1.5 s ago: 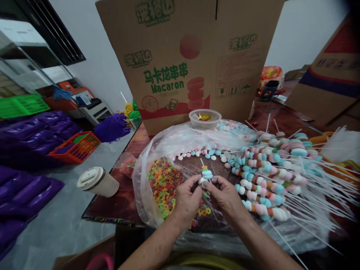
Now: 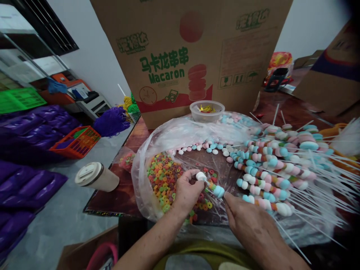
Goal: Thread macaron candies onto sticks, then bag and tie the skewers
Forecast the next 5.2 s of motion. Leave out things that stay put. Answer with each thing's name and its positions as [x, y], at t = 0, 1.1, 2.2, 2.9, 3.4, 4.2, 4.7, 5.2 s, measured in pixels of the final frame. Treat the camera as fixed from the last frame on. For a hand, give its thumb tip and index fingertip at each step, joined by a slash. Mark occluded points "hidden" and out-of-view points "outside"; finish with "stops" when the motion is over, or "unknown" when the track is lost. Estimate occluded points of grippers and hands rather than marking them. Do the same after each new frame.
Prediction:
macaron candy skewer: [217, 191] [206, 188] [215, 193] [206, 201] [204, 205] [207, 197] [207, 184] [204, 150]
pair of white macaron candies: [201, 177] [200, 178] [210, 187] [200, 196] [198, 201] [201, 193] [203, 181] hidden
left hand: [204, 182]/[202, 173] [197, 168]/[201, 171] [188, 178]/[191, 177] [193, 189]/[192, 186] [194, 194]/[194, 194] [190, 181]/[189, 180] [199, 173]/[202, 178] [188, 152]/[188, 152]
right hand: [228, 205]/[224, 205] [214, 199]/[209, 203] [221, 205]/[217, 205] [219, 215]/[214, 215] [216, 220]/[214, 230] [216, 208]/[214, 216] [213, 193]/[212, 199] [212, 157]/[207, 156]

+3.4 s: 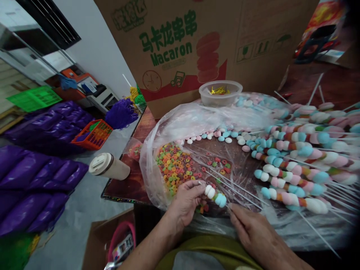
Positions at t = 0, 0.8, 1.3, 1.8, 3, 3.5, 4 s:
macaron candy skewer: [217, 197] [219, 188] [220, 176] [216, 139] [216, 157] [221, 185] [219, 185]
pair of white macaron candies: [210, 192] [212, 184] [215, 172] hidden hidden hidden hidden
left hand: [206, 185]/[205, 186] [201, 172]/[199, 171] [210, 163]/[214, 168] [198, 141]/[197, 141] [217, 181]/[213, 167] [206, 174]/[203, 165] [207, 181]/[211, 172]
right hand: [230, 213]/[228, 222] [230, 200]/[228, 208] [227, 184]/[225, 191] [225, 146]/[219, 145] [217, 174]/[215, 175] [238, 205]/[233, 207] [236, 207]/[231, 210]

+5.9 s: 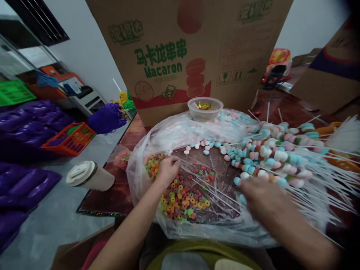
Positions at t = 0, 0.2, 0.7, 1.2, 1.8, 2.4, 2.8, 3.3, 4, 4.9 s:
macaron candy skewer: hidden hidden hidden [204, 174] [216, 170] [207, 184] [208, 187] [207, 188] [215, 194] [213, 196]
left hand: [177, 160]/[180, 160] [188, 152]/[189, 152] [188, 159]/[190, 153] [205, 174]/[201, 167] [217, 188]/[217, 177] [199, 179]/[195, 172] [198, 183]/[197, 175] [204, 193]/[209, 187] [216, 202]/[219, 190] [179, 179]/[181, 179]
right hand: [245, 197]/[236, 198] [223, 196]/[216, 194] [199, 152]/[201, 151] [202, 181]/[198, 172] [209, 176]/[211, 179] [216, 196]/[206, 184] [227, 205]/[214, 190] [221, 203]/[213, 201] [219, 203]/[214, 205] [221, 208]/[217, 210]

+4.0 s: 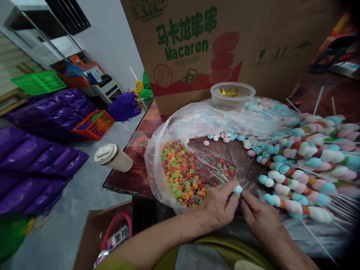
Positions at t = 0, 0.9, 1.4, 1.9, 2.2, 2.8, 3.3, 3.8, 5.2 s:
macaron candy skewer: [237, 190] [234, 191] [236, 192] [220, 189] [215, 195] [230, 183] [232, 185] [232, 187] [212, 185]
left hand: [241, 198]/[244, 186] [196, 170]/[197, 170] [207, 166]/[206, 169] [213, 183]/[208, 182] [206, 193]/[209, 194] [207, 175]/[209, 175] [200, 165]/[202, 166] [197, 170]/[201, 170] [202, 178]/[199, 174]
right hand: [241, 200]/[235, 201] [243, 205]/[237, 207] [243, 203]/[236, 204] [234, 203]/[227, 203] [227, 210]/[222, 217] [234, 200]/[235, 212] [237, 200]/[239, 214] [237, 203]/[239, 216] [224, 199]/[218, 200]

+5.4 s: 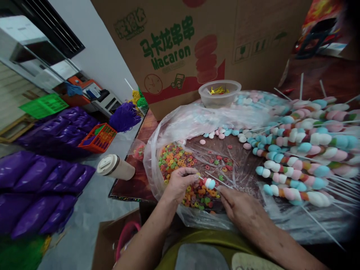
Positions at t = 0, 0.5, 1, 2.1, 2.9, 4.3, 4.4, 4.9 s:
macaron candy skewer: [210, 184] [212, 173] [204, 132] [229, 158] [229, 169] [214, 173] [214, 174] [227, 177]
left hand: [200, 177]/[198, 174] [208, 165]/[206, 167] [205, 143]/[203, 144] [207, 162]/[208, 163] [209, 165]/[206, 160] [204, 154]/[211, 159] [205, 154]/[210, 159] [222, 165]/[225, 169]
right hand: [222, 196]/[219, 198] [220, 183]/[217, 189] [209, 136]/[206, 137] [227, 172]/[225, 166] [234, 182]/[232, 187] [222, 184]/[219, 190] [222, 185]/[218, 190] [231, 186]/[226, 188]

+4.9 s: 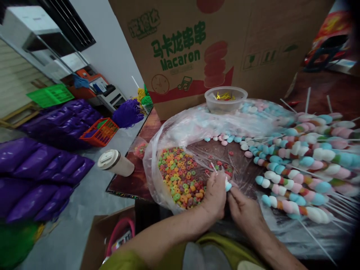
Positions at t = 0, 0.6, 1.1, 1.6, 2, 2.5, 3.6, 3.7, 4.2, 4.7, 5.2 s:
macaron candy skewer: [226, 184] [226, 189] [222, 202] [222, 186] [226, 183] [219, 185] [241, 169] [241, 171] [232, 166] [226, 159] [236, 159]
pink and white macaron candy pair: hidden hidden hidden hidden hidden hidden hidden hidden [210, 153] [221, 171] [228, 173]
left hand: [222, 171]/[225, 176] [195, 172]/[194, 169] [213, 191]/[212, 191] [192, 170]/[195, 169] [200, 175]/[201, 176] [203, 172]/[201, 170] [226, 143]/[227, 138] [231, 142]/[233, 137] [211, 149]/[207, 147] [220, 166]/[217, 162] [233, 179]/[236, 171]
right hand: [230, 193]/[224, 194] [237, 200]/[232, 206] [241, 213]/[235, 220] [234, 196]/[229, 204] [236, 194]/[232, 201] [233, 197]/[229, 203] [246, 182]/[240, 186] [247, 186]/[241, 187] [241, 180]/[236, 184] [226, 175]/[221, 173] [231, 175]/[228, 172]

